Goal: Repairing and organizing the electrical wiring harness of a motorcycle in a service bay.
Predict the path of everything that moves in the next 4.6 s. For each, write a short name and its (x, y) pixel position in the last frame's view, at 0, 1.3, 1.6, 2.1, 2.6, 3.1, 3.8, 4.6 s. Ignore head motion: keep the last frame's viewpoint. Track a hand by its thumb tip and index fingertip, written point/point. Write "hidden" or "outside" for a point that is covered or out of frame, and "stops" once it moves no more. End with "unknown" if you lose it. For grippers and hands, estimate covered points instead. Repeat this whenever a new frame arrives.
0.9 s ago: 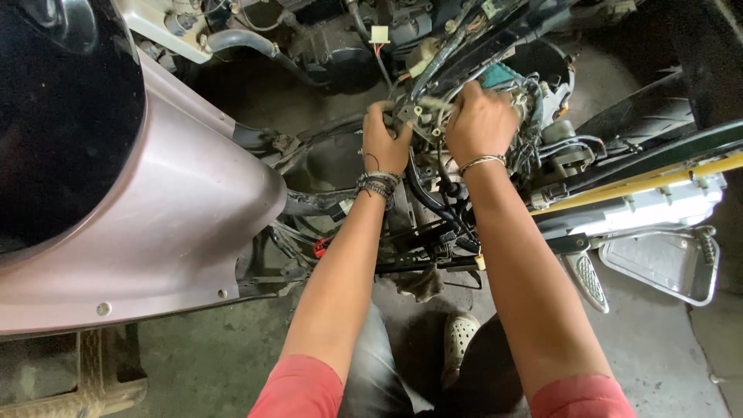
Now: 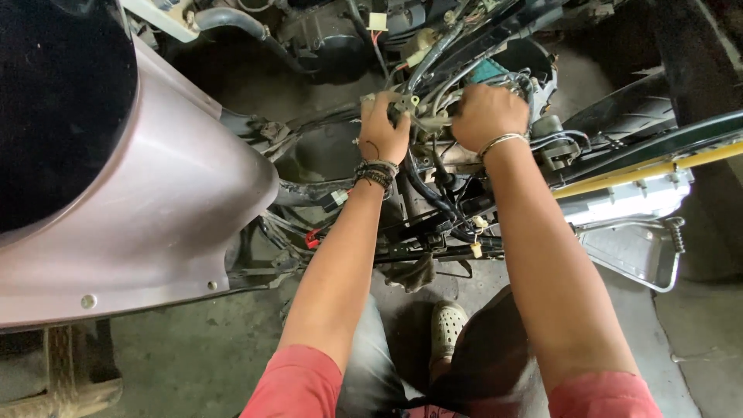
dirty grey rag: (410, 274) (410, 274) (410, 274) (410, 274) (410, 274) (410, 274) (411, 268) (396, 218)
taped wiring harness with connectors: (439, 121) (464, 94) (457, 106) (447, 147) (436, 171) (433, 214) (449, 237) hidden
left hand: (400, 112)/(397, 98) (400, 115)/(398, 103) (405, 110)/(390, 92) (368, 118)/(361, 106) (316, 148)/(363, 141) (351, 177)/(378, 166) (418, 257)/(404, 265) (348, 181)/(338, 197)
right hand: (464, 115)/(466, 119) (493, 87)/(490, 87) (473, 101)/(472, 98) (478, 136)/(463, 130) (444, 180)/(426, 168) (423, 204)/(422, 184) (445, 218)/(441, 202) (462, 198)/(459, 207)

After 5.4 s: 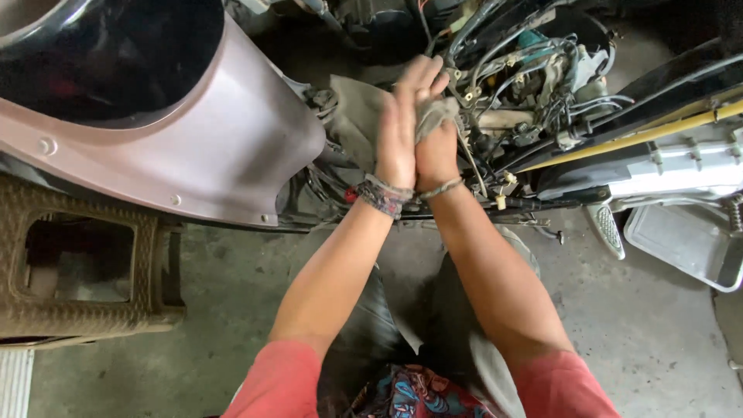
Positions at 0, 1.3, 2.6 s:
dirty grey rag: (371, 116) (423, 128) (355, 115)
left hand: (388, 102)/(425, 59) (313, 121)/(381, 108) (327, 96)/(334, 93)
right hand: (408, 149)/(404, 156) (373, 125)/(357, 145) (368, 176)/(340, 165)

